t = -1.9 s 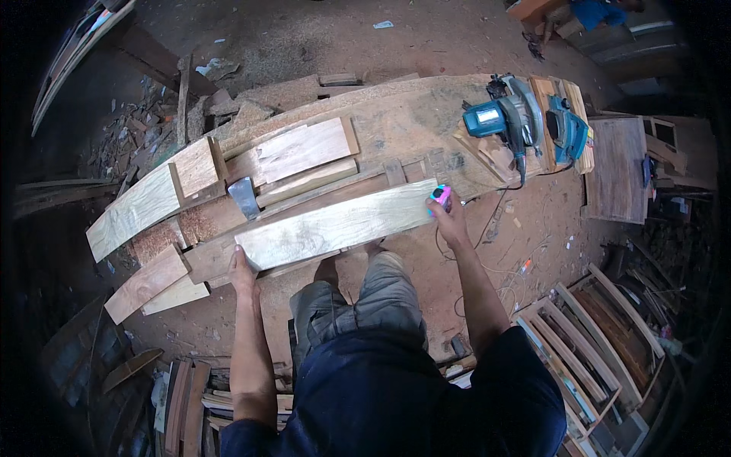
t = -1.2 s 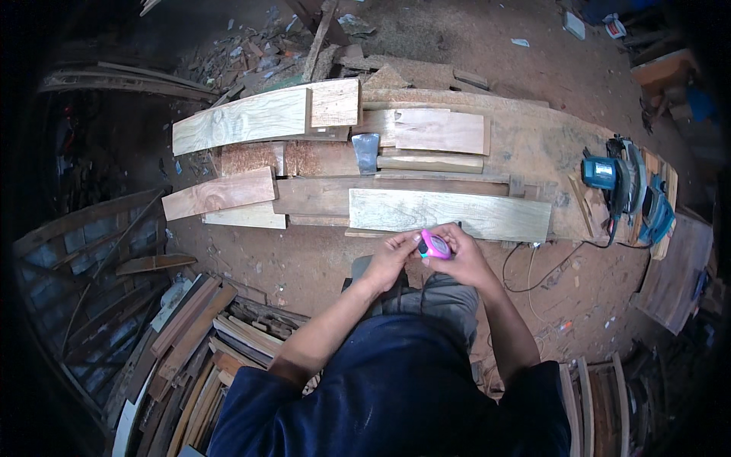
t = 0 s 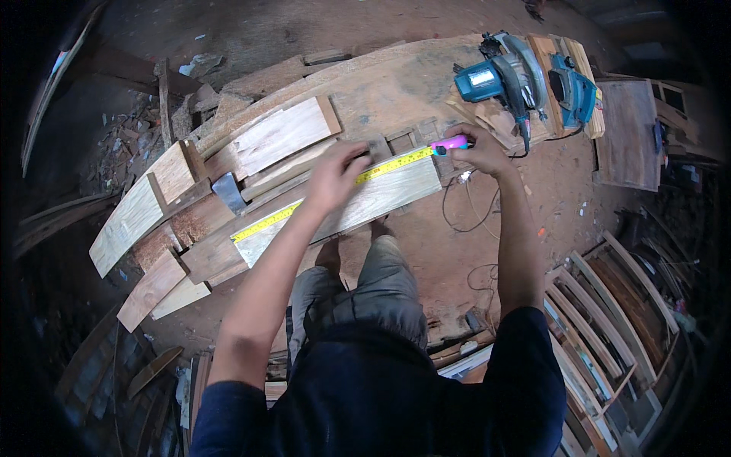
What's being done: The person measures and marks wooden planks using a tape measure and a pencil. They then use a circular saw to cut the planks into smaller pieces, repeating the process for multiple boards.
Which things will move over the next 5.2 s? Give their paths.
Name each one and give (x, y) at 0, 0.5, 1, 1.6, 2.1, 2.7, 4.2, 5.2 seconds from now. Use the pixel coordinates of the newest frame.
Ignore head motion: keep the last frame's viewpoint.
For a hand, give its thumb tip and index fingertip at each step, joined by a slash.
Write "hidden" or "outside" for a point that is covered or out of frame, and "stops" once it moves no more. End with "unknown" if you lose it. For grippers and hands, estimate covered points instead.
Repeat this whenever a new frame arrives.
pink tape measure: (451, 145) (449, 152) (448, 153) (450, 153) (450, 152) (450, 151) (354, 146) (349, 133)
metal try square with red label: hidden hidden hidden hidden hidden hidden (515, 126) (586, 191)
left hand: (366, 160)/(363, 146) (426, 159)/(422, 154) (426, 158)/(419, 156) (426, 158)/(420, 155) (427, 158)/(422, 156) (426, 159)/(422, 157) (352, 170)/(339, 131) (384, 191)/(383, 162)
right hand: (450, 156)/(447, 138) (644, 281)/(656, 253) (675, 305)/(689, 270) (425, 178)/(435, 182) (425, 171)/(432, 176) (424, 172)/(432, 177) (525, 127)/(525, 135) (575, 233)/(571, 234)

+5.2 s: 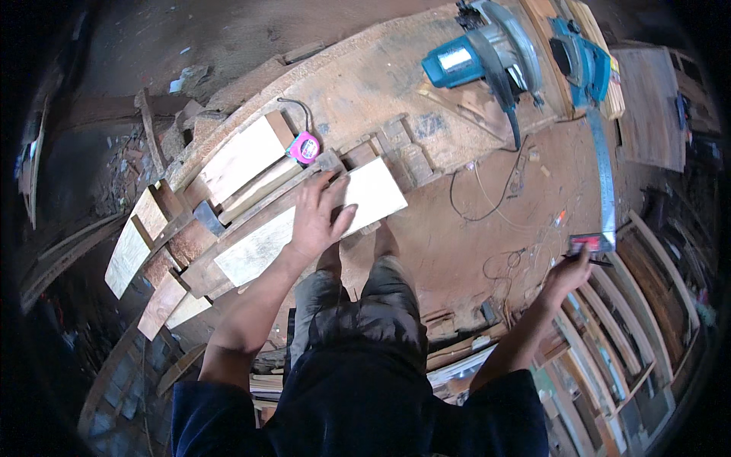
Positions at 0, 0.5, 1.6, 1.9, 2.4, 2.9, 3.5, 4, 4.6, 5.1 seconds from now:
black pencil: hidden (409, 248) (414, 174) (427, 223) (397, 147) (416, 221) (499, 144) hidden hidden hidden
metal try square with red label: (604, 194) (377, 171) (374, 157) (375, 155) (373, 153) (374, 158) (412, 102) stops
left hand: (350, 209)/(342, 179) (370, 259)/(385, 214) (372, 252)/(394, 210) (372, 252)/(394, 211) (371, 252)/(393, 210) (374, 250)/(394, 212) (328, 246)/(305, 208) (329, 243)/(308, 207) (325, 241)/(307, 202) (317, 232)/(298, 195)
right hand: (589, 245)/(584, 245) (387, 239)/(392, 234) (401, 170)/(403, 161) (417, 222)/(418, 211) (373, 143)/(378, 142) (400, 223)/(402, 221) (483, 155)/(486, 138) (634, 395)/(634, 377) unknown

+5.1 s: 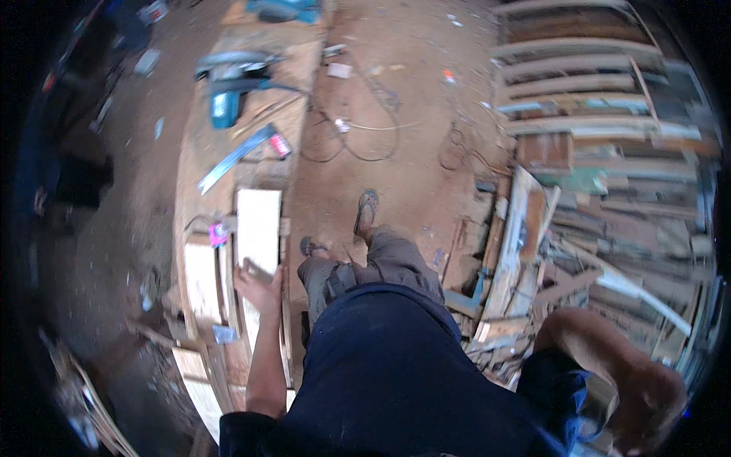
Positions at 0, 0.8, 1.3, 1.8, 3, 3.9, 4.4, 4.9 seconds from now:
wooden T-shaped saw guide: hidden hidden hidden hidden (508, 392) (502, 357) (412, 346) (399, 251)
left hand: (279, 269)/(244, 261) (273, 270)/(237, 261) (267, 271)/(232, 260) (267, 257)/(241, 236) (350, 312)/(341, 307) (423, 311)/(420, 300) (408, 292)/(402, 282) (361, 269)/(351, 250)

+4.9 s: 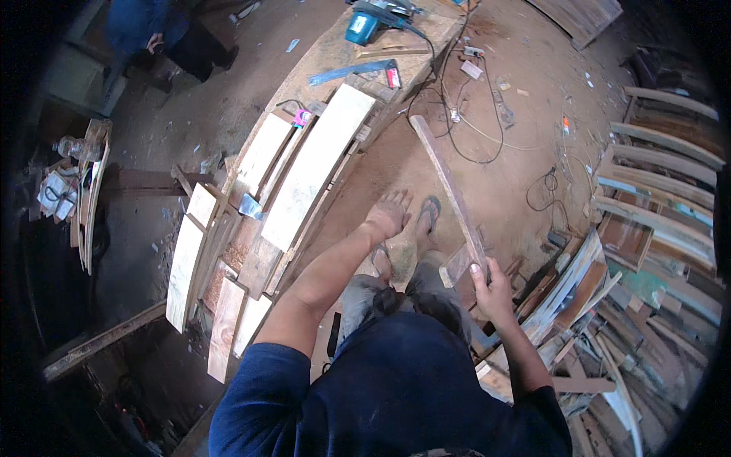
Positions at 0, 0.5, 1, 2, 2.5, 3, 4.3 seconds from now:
long pale wooden plank: (314, 163) (314, 163) (314, 163) (323, 156) (325, 160) (321, 153) (315, 147)
wooden T-shaped saw guide: (453, 200) (448, 137) (365, 131) (334, 140) (334, 145) (335, 138) (336, 136)
teal circular saw: (377, 16) (377, 16) (377, 16) (377, 16) (372, 13) (401, 10) (403, 118)
left hand: (409, 217)/(409, 195) (388, 128)/(397, 131) (307, 108)/(335, 93) (362, 170)/(327, 135) (364, 171)/(331, 141) (364, 167)/(328, 136) (361, 163)/(322, 132)
right hand: (474, 269)/(479, 260) (487, 200)/(487, 196) (418, 172)/(425, 163) (377, 149)/(384, 132) (388, 28)/(384, 12) (413, 14)/(414, 9) (434, 127)/(433, 119)

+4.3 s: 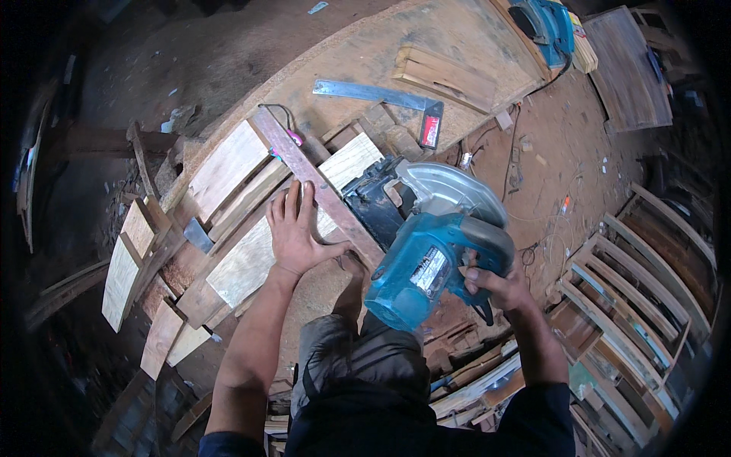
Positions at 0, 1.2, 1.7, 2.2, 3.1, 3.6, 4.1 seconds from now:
wooden T-shaped saw guide: (327, 197) (322, 198) (321, 197) (316, 194) (312, 182) stops
teal circular saw: (434, 242) (432, 243) (431, 243) (430, 235) (414, 214) (405, 203) (395, 190)
right hand: (469, 274)/(470, 254) (464, 276)/(464, 262) (463, 276)/(462, 260) (459, 272)/(459, 256) (447, 250)/(446, 236) (441, 237)/(440, 226) (436, 224)/(434, 212)

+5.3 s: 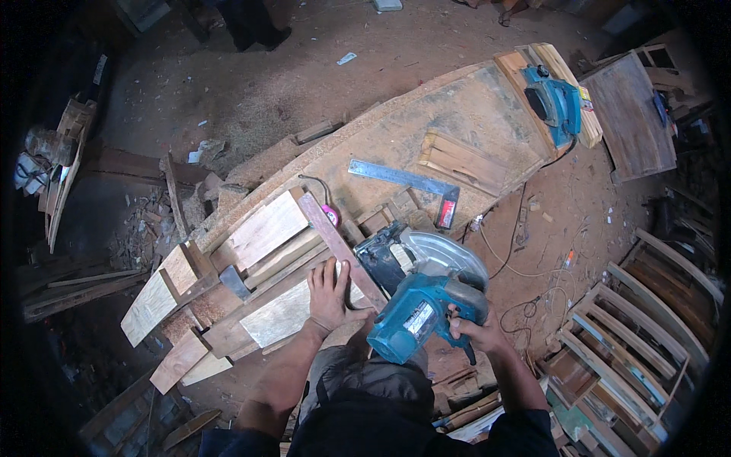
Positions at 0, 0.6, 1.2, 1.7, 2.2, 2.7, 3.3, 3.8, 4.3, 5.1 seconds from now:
long pale wooden plank: (318, 296) (318, 296) (318, 296) (318, 296) (318, 296) (318, 296) (318, 296) (318, 296) (315, 297) (264, 334)
wooden T-shaped saw guide: (345, 254) (341, 251) (340, 249) (337, 252) (354, 281) (344, 272) (341, 283) (347, 272) (449, 216) hidden
teal circular saw: (424, 294) (414, 281) (404, 266) (397, 258) (380, 229) (484, 120) (492, 119) stops
left hand: (372, 313)/(344, 262) (360, 299)/(342, 261) (353, 293)/(343, 261) (356, 297)/(341, 261) (369, 313)/(347, 266) (364, 313)/(333, 267) (366, 321)/(331, 277) (371, 314)/(339, 271) (340, 318)/(320, 273) (277, 355)/(262, 320)
right hand: (451, 322)/(449, 307) (440, 307)/(441, 295) (432, 291)/(430, 280) (423, 283)/(418, 267) (389, 253)/(387, 239) (482, 141)/(486, 128) (397, 243)/(401, 230) (445, 290)/(443, 292) (469, 271)/(457, 267) (345, 274)/(354, 257)

